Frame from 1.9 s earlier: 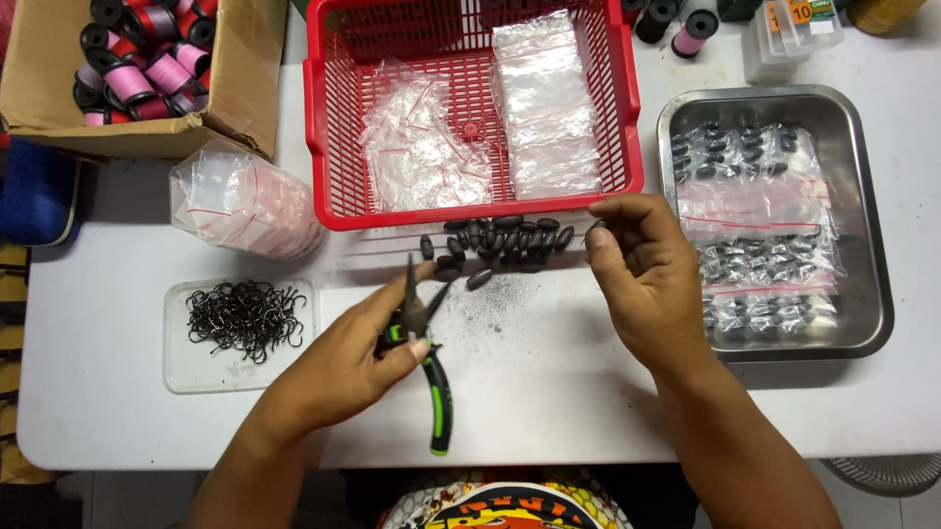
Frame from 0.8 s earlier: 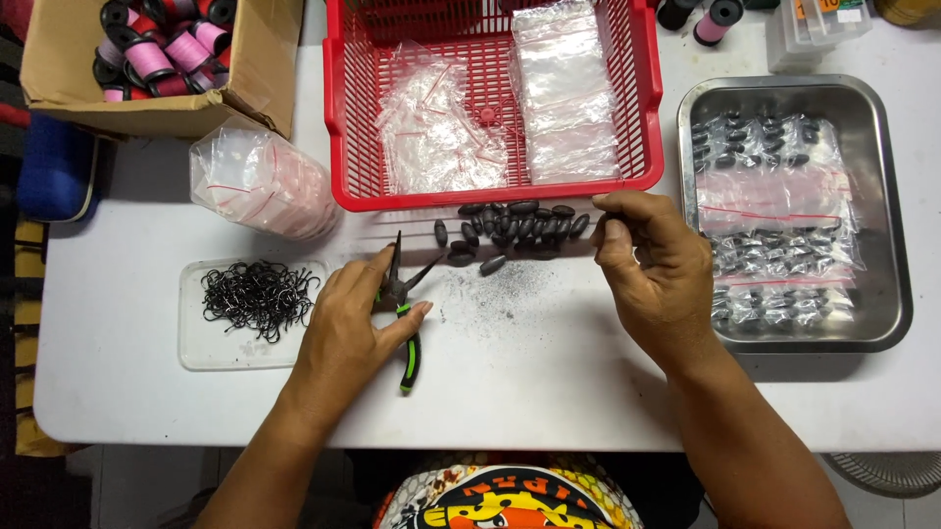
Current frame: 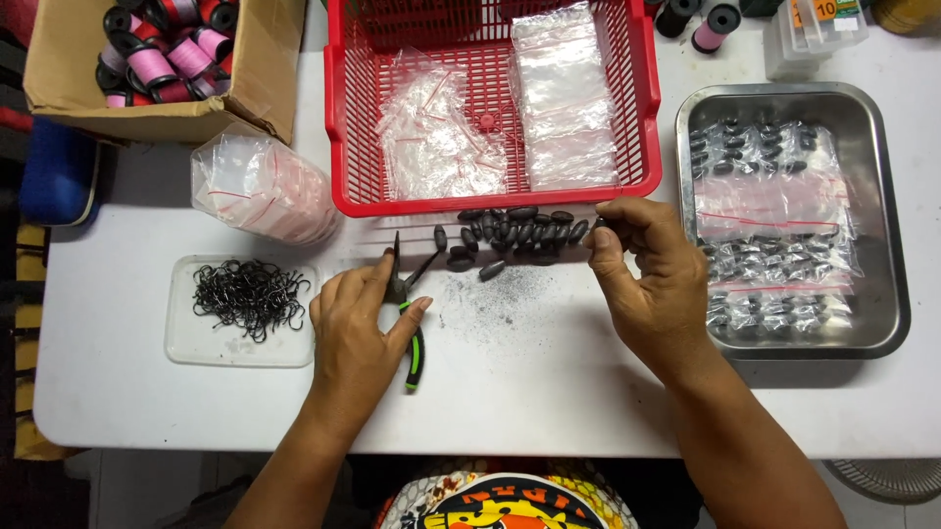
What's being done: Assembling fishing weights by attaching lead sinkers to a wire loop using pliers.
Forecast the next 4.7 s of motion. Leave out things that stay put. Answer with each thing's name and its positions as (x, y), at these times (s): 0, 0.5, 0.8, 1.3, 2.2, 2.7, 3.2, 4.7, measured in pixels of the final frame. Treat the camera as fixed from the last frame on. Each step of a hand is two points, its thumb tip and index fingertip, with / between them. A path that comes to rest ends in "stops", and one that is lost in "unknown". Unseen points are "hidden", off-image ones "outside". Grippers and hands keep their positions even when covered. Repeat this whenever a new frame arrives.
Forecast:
oval lead sinker: (600, 223) (600, 226) (600, 223) (602, 223) (572, 243) (543, 251) (510, 247) (539, 266)
left hand: (427, 301)/(391, 257) (439, 337)/(368, 275) (432, 336)/(367, 276) (425, 333)/(365, 273) (541, 275)/(546, 236) (553, 252)/(560, 234) (509, 247)/(532, 256) (539, 260)/(558, 271)
right hand: (611, 227)/(610, 207) (604, 230)/(600, 206) (606, 227)/(599, 203) (608, 226)/(601, 203) (574, 251)/(585, 227) (549, 261)/(569, 251) (558, 255)/(561, 233) (656, 187)/(665, 168)

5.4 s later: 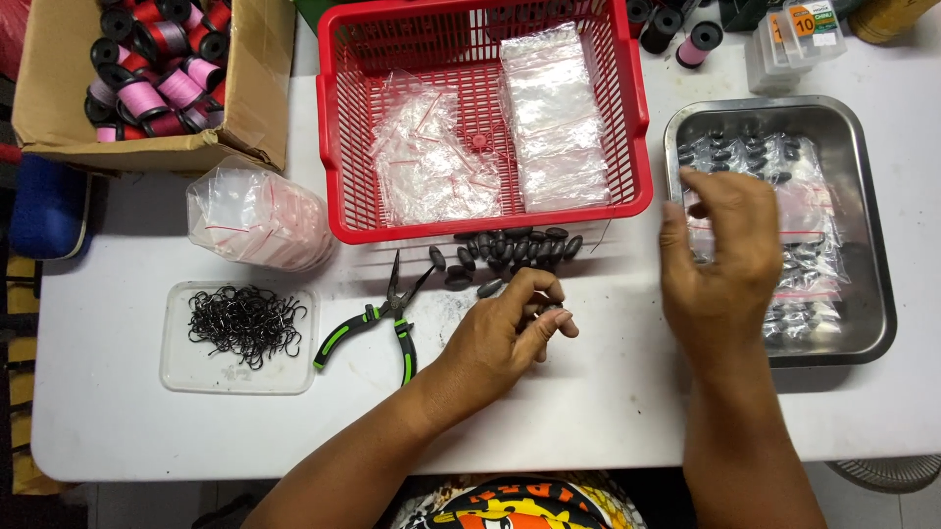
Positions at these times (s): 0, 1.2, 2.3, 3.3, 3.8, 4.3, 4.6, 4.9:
oval lead sinker: (560, 310) (542, 290) (517, 262) (516, 272) stops
small gray piece of sandpaper: hidden hidden (548, 267) (531, 279) (532, 272) (531, 278) (539, 261) (536, 265)
left hand: (564, 317)/(556, 306) (547, 301)/(550, 282) (514, 263)/(525, 250) (510, 269)/(519, 263) (507, 267)/(522, 268) (506, 268)/(523, 277) (506, 263)/(520, 262) (513, 268)/(526, 263)
right hand: (673, 202)/(684, 173) outside (559, 274)/(542, 249) (545, 289)/(514, 274) (557, 280)/(526, 263) (548, 285)/(515, 275) (562, 274)/(534, 257) (553, 273)/(531, 255)

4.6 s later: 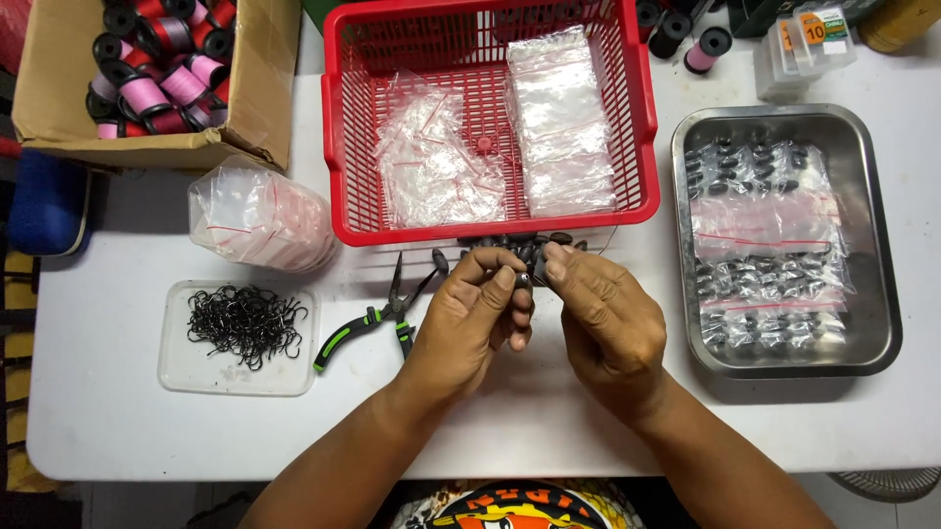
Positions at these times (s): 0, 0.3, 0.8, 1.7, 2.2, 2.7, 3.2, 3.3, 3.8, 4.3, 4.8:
small gray piece of sandpaper: (544, 266) (542, 270) (535, 279) (546, 264) (534, 282) (531, 286) (548, 263) (548, 264) (532, 291) (534, 288) (544, 273)
right hand: (568, 279)/(540, 263) (558, 279)/(537, 260) (551, 292)/(524, 275) (570, 283)/(548, 258) (552, 288)/(525, 272) (546, 295)/(521, 277) (570, 273)/(543, 253) (568, 275)/(542, 255) (549, 296)/(519, 284) (550, 293)/(522, 281) (567, 277)/(537, 260)

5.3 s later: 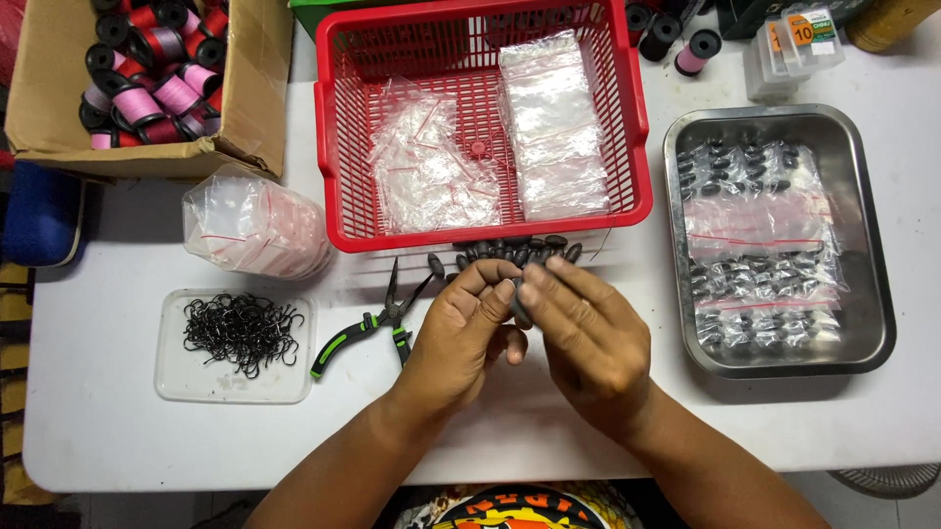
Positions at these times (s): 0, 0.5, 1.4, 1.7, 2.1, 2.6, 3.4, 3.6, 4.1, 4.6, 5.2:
small gray piece of sandpaper: (526, 300) (530, 293) (528, 298) (534, 280) (530, 288) (547, 268) (530, 292) (531, 290) (552, 257) (549, 275) (530, 290)
right hand: (544, 302)/(513, 288) (535, 313)/(510, 299) (547, 300)/(516, 289) (549, 290)/(520, 274) (547, 302)/(516, 287) (568, 276)/(539, 257) (547, 301)/(515, 289) (549, 303)/(523, 285) (578, 270)/(552, 247) (567, 286)/(559, 251) (546, 300)/(523, 284)

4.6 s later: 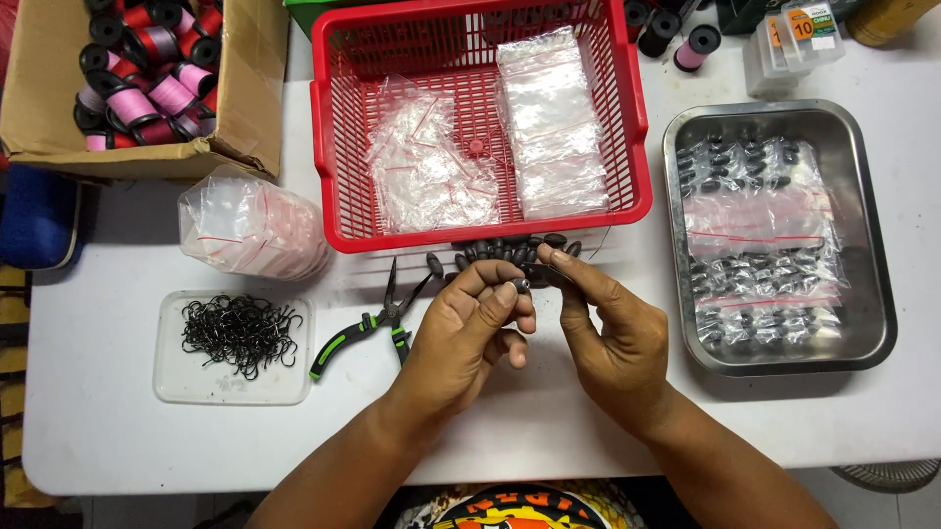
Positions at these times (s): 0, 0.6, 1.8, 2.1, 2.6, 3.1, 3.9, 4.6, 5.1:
small gray piece of sandpaper: (547, 275) (528, 291) (533, 273) (524, 291) (530, 274) (541, 266) (515, 310) (537, 268) (518, 302)
right hand: (565, 286)/(556, 251) (544, 300)/(521, 284) (555, 293)/(534, 263) (543, 297)/(517, 282) (562, 283)/(526, 264) (564, 288)/(544, 257) (530, 320)/(504, 309) (559, 292)/(543, 255) (536, 308)/(508, 294)

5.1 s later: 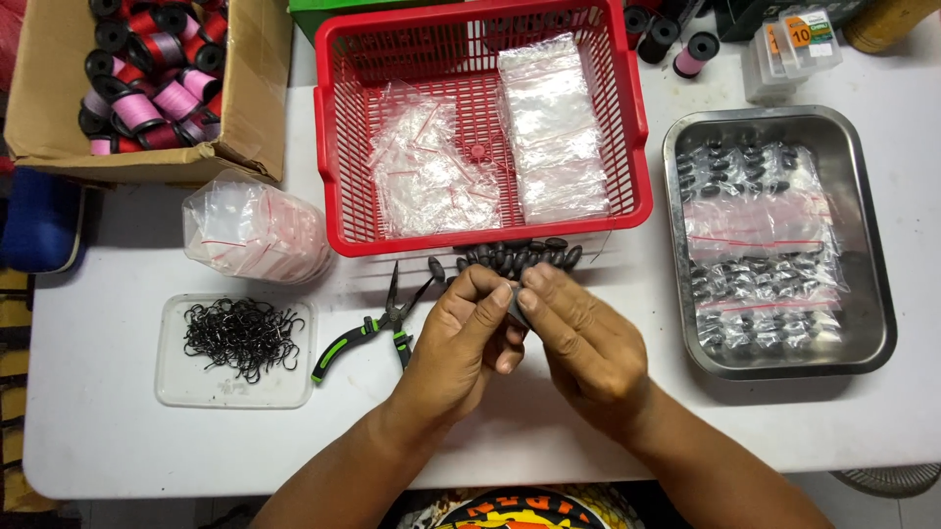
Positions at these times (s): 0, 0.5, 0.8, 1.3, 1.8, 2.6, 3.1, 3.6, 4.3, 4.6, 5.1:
oval lead sinker: (513, 291) (517, 292) (524, 302) (522, 296) (519, 294) (522, 295) (520, 299) (520, 296) (518, 292) (521, 298) (523, 312)
small gray piece of sandpaper: (520, 306) (527, 291) (547, 271) (531, 293) (521, 316) (531, 290) (547, 276) (548, 279) (521, 310) (539, 279) (590, 277)
left hand: (504, 286)/(515, 290) (507, 286)/(511, 296) (514, 295)/(522, 285) (514, 290)/(525, 288) (511, 289)/(524, 292) (514, 290)/(525, 288) (507, 285)/(525, 293) (507, 286)/(523, 286) (509, 288)/(522, 294) (508, 288)/(525, 299) (516, 306)/(534, 303)
right hand: (539, 312)/(511, 298) (548, 297)/(518, 286) (567, 288)/(549, 256) (553, 305)/(530, 283) (540, 322)/(512, 311) (556, 307)/(526, 290) (574, 288)/(547, 266) (569, 293)/(547, 270) (542, 311)/(512, 301) (563, 292)/(531, 279) (603, 286)/(589, 263)

